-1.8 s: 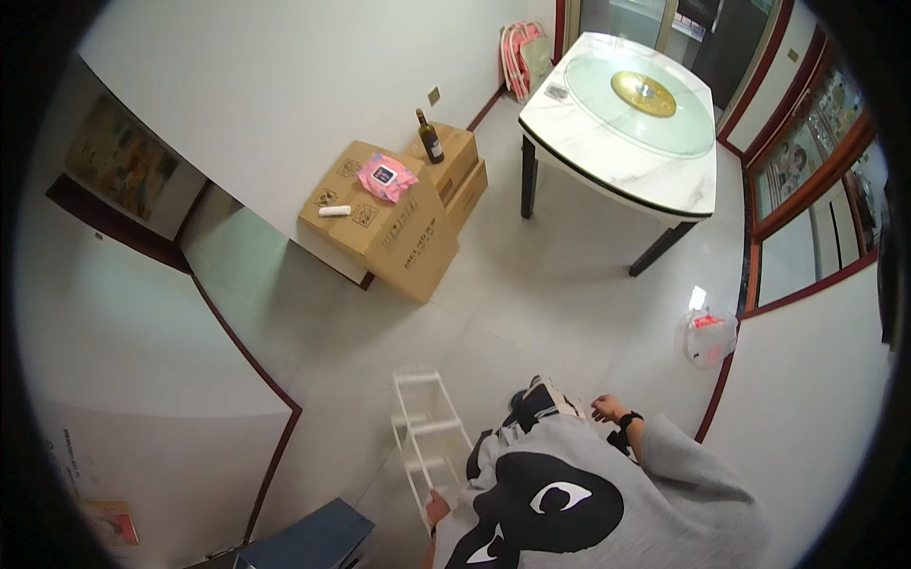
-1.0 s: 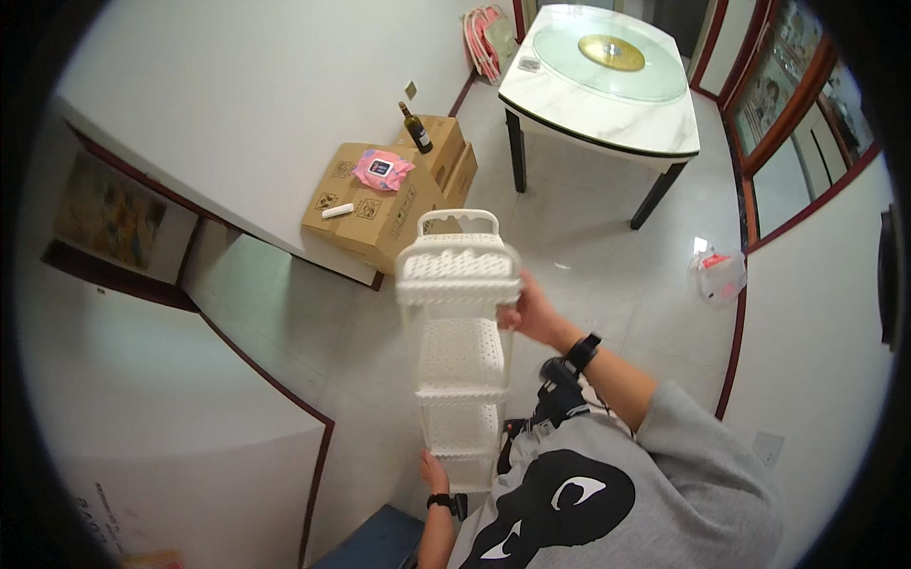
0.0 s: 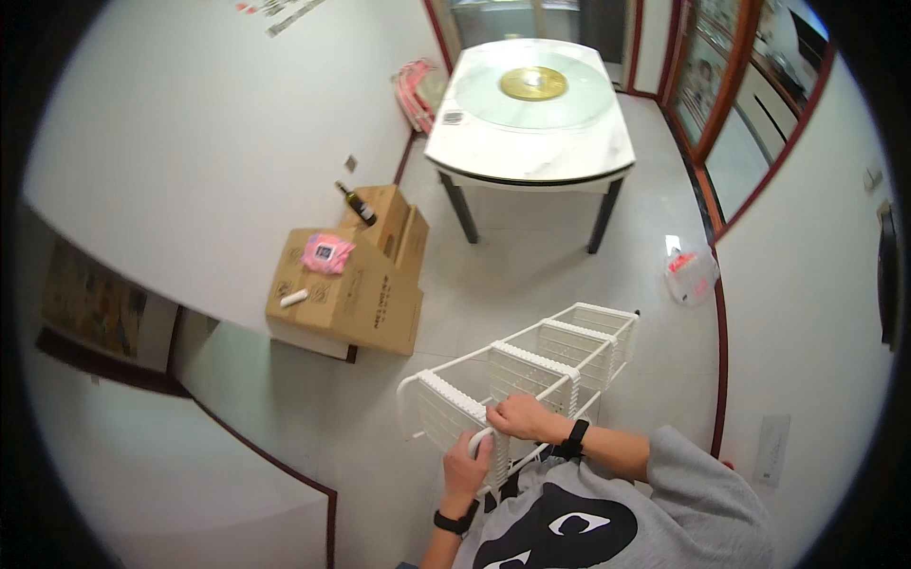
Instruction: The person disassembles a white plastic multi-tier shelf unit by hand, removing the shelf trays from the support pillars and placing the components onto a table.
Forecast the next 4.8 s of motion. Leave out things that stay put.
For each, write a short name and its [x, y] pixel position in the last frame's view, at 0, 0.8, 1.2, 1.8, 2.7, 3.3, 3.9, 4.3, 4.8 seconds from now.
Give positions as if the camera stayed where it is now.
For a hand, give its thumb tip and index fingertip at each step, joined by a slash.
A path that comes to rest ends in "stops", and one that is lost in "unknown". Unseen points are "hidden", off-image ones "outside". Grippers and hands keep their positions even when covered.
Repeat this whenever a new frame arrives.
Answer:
white plastic multi-tier shelf unit: [530, 377] [600, 306] [591, 256] [615, 258] [610, 218] [605, 207] [586, 219] [582, 219] [619, 233]
white perforated shelf tray: [453, 410] [570, 292] [619, 267] [623, 262] [636, 230] [636, 226] [618, 237] [613, 241] [620, 237]
white wavy plastic handle: [478, 438] [558, 357] [590, 318] [600, 303] [609, 250] [595, 228] [650, 239] [666, 243] [664, 222]
white wavy plastic handle: [404, 401] [570, 242] [644, 214] [642, 219] [656, 200] [660, 195] [647, 208] [641, 211] [638, 208]
left hand: [490, 434]/[481, 437] [595, 348]/[586, 343] [560, 286]/[568, 261] [583, 273]/[579, 273] [596, 241]/[592, 245] [596, 234]/[592, 246] [585, 240]/[573, 252] [574, 245]/[563, 251] [577, 242]/[568, 251]
right hand: [490, 413]/[506, 414] [592, 323]/[598, 332] [638, 304]/[633, 312] [635, 296]/[639, 301] [589, 226]/[595, 236] [592, 222]/[593, 235] [644, 231]/[645, 246] [672, 225]/[673, 230] [658, 218]/[662, 216]

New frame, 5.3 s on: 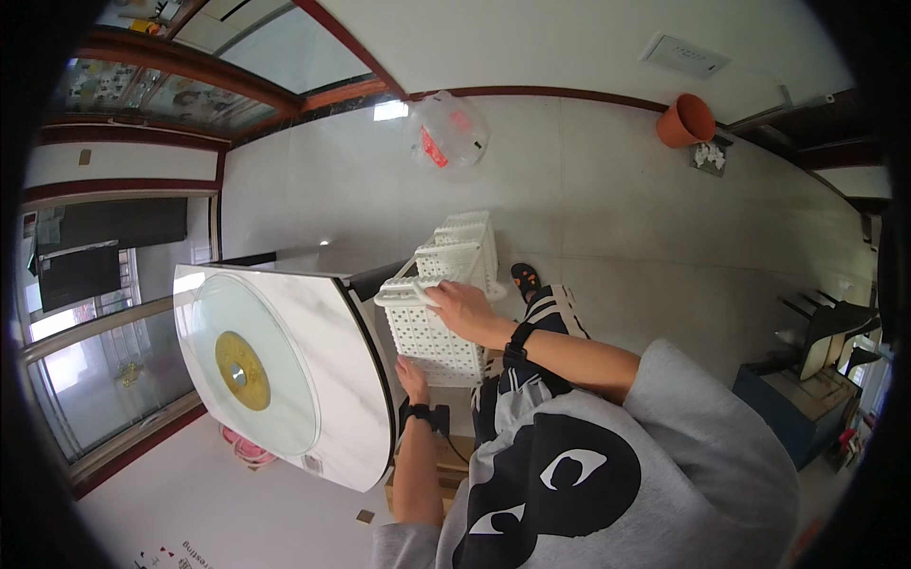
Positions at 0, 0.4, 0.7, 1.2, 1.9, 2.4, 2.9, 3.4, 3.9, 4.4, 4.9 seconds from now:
white plastic multi-tier shelf unit: [455, 270] [457, 289] [466, 289] [475, 299] [469, 297] [464, 286] [449, 286] [451, 288] [446, 289] [450, 285] [456, 286]
white perforated shelf tray: [434, 339] [443, 373] [445, 373] [456, 392] [453, 388] [435, 373] [421, 365] [426, 367] [429, 370] stops
white wavy plastic handle: [416, 292] [423, 352] [445, 321] [428, 344] [433, 328] [441, 312] [436, 312] [424, 325] [421, 327] [421, 325] [431, 329]
white wavy plastic handle: [399, 300] [412, 344] [442, 382] [454, 394] [417, 373] [449, 371] [415, 344] [420, 352] [425, 352] [418, 350] [425, 371]
left hand: [405, 349]/[409, 349] [386, 351]/[395, 344] [400, 344]/[408, 349] [419, 355]/[431, 366] [427, 356]/[435, 365] [486, 381]/[480, 375] [455, 339]/[460, 343] [469, 350]/[480, 369] [471, 357]/[466, 374] [477, 348]/[474, 346] [482, 349]/[477, 361]
right hand: [440, 303]/[437, 291] [444, 362]/[443, 358] [454, 335]/[454, 332] [413, 351]/[421, 346] [417, 330]/[434, 332] [424, 321]/[435, 323] [430, 334]/[434, 309] [431, 339]/[439, 326] stops

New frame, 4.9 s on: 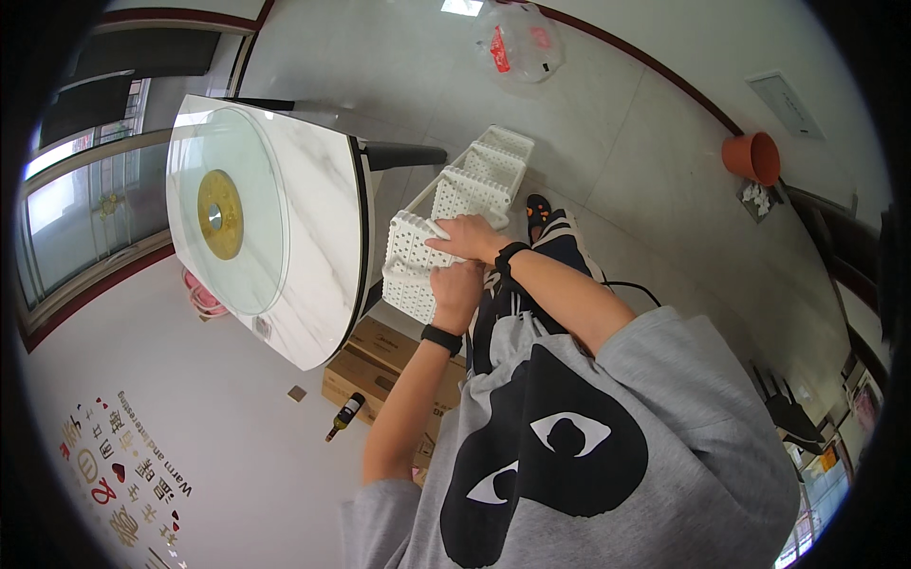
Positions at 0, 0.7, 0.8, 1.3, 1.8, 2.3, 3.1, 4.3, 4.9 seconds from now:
white plastic multi-tier shelf unit: [473, 192] [479, 170] [478, 170] [473, 192] [476, 194] [484, 181] [470, 188] [506, 194] [507, 196]
white perforated shelf tray: [419, 273] [437, 244] [435, 243] [443, 277] [449, 283] [439, 265] [445, 262] [552, 161] [547, 163]
white wavy plastic handle: [430, 228] [455, 186] [454, 186] [446, 223] [427, 223] [334, 230] [352, 218] [288, 265] [305, 269]
white wavy plastic handle: [407, 270] [330, 252] [325, 251] [342, 250] [342, 250] [342, 250] [342, 250] [299, 280] [302, 297]
left hand: [478, 268]/[468, 279] [339, 282]/[326, 274] [335, 284]/[317, 276] [442, 244]/[438, 214] [445, 241]/[443, 226] [346, 274]/[354, 270] [363, 254]/[366, 249] [320, 297]/[326, 289] [353, 309]/[356, 306]
right hand: [429, 243]/[444, 232] [453, 203]/[462, 188] [453, 204]/[462, 191] [448, 244]/[458, 222] [449, 255]/[452, 227] [451, 243]/[444, 195] [467, 239]/[464, 205] [602, 160]/[596, 162] [546, 136]/[569, 102]

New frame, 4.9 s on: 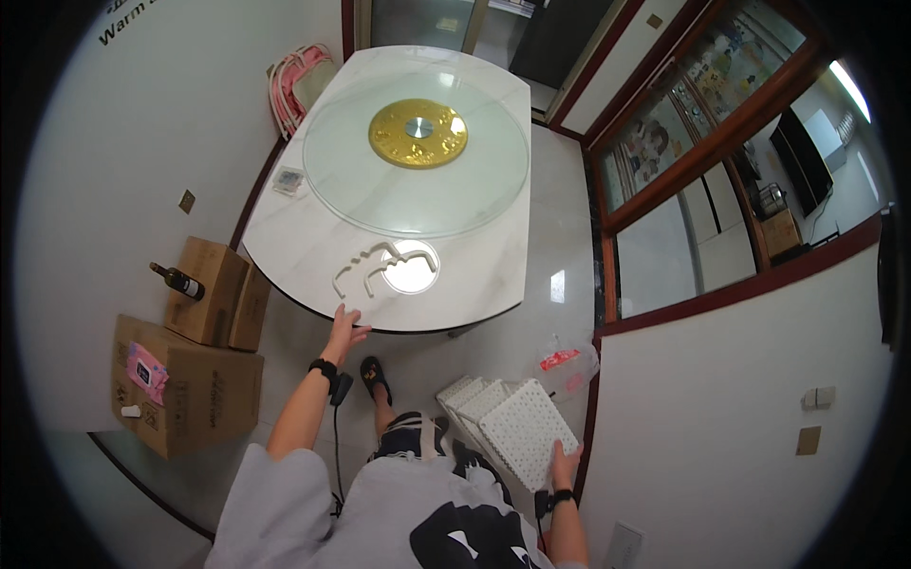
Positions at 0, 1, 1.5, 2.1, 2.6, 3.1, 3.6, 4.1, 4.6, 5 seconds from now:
white plastic multi-tier shelf unit: [487, 415] [478, 367] [490, 369] [508, 398] [479, 403] [481, 377] [474, 407] [479, 433] [479, 501] outside
white perforated shelf tray: [528, 434] [497, 409] [499, 410] [544, 439] [519, 463] [538, 402] [528, 454] [541, 483] [542, 529] [574, 566]
left hand: [355, 312]/[344, 305] [479, 395]/[472, 376] [481, 397]/[477, 379] [522, 437]/[518, 420] [464, 474]/[463, 466] [490, 447]/[477, 439] [451, 500]/[456, 494] [479, 516]/[475, 511] [472, 561]/[458, 551] [490, 527]/[456, 522]
right hand: [554, 429]/[574, 430] [505, 391]/[531, 369] [513, 394]/[536, 376] [507, 453]/[526, 455] [498, 443]/[530, 453] [507, 407]/[539, 387] [490, 461]/[526, 444] [524, 522]/[531, 517] outside/[537, 547] outside

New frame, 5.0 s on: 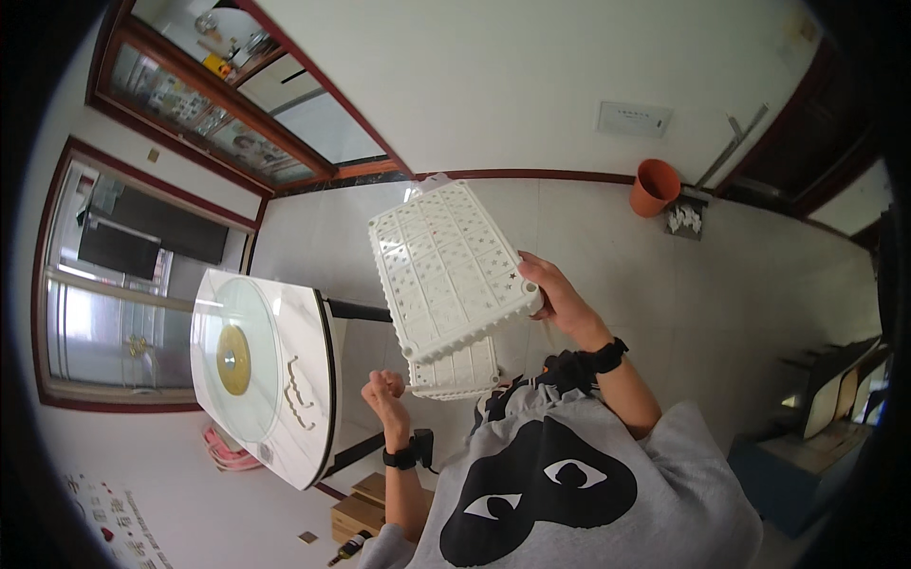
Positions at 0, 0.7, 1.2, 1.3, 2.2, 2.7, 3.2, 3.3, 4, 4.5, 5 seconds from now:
white plastic multi-tier shelf unit: [453, 363] [461, 339] [453, 340] [439, 338] [412, 347] [426, 351] [429, 360] [428, 360] [398, 301] [242, 261] [191, 312]
white perforated shelf tray: [453, 267] [541, 217] [552, 223] [530, 230] [584, 274] [619, 315] [615, 304] [616, 298] [619, 360] [448, 280] [293, 325]
left hand: [373, 367]/[390, 390] [384, 363]/[382, 389] [369, 378]/[377, 406] [364, 372]/[375, 400] [445, 386]/[433, 409] [499, 405]/[485, 418] [475, 390]/[470, 407] [479, 389]/[472, 407] [538, 423]/[508, 423] [429, 381]/[413, 396] [359, 341]/[360, 355]
right hand: [529, 266]/[500, 265] [637, 232]/[619, 225] [654, 188]/[628, 181] [640, 210]/[616, 204] [598, 227]/[602, 212] [519, 316]/[532, 322] [519, 314]/[527, 313] [521, 314]/[529, 312] [550, 274]/[564, 291] [382, 237]/[399, 250] [251, 288]/[262, 293]

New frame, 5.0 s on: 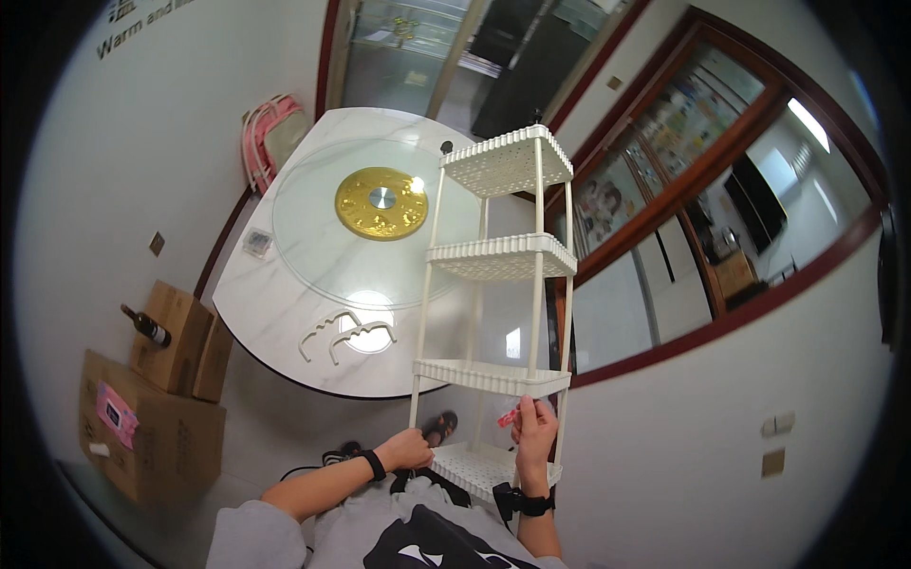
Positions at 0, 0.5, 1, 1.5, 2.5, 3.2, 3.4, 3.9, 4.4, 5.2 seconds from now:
white plastic multi-tier shelf unit: [501, 263] [480, 203] [457, 199] [436, 192] [429, 176] stops
white perforated shelf tray: [484, 472] [557, 348] [559, 310] [555, 297] [561, 248] [558, 247] [558, 247] [585, 308] [533, 309] [422, 342]
white wavy plastic handle: [359, 331] [359, 331] [359, 331] [359, 331] [359, 331] [359, 331] [359, 331] [359, 331] [359, 331] [338, 334]
left hand: [431, 460]/[413, 456] [505, 381]/[492, 385] [526, 348]/[518, 355] [518, 333]/[514, 326] [400, 349]/[401, 345] [407, 358]/[408, 357] [409, 365]/[409, 363] [444, 342]/[442, 339] [468, 345]/[461, 347] [310, 347]/[295, 335]
right hand: [528, 396]/[519, 410] [541, 283]/[537, 296] [528, 250]/[528, 266] [501, 244]/[503, 260] [487, 218]/[492, 226] [479, 213]/[486, 225] [484, 216]/[490, 231] [587, 255]/[588, 272] [624, 321]/[613, 340] [492, 362]/[497, 366]

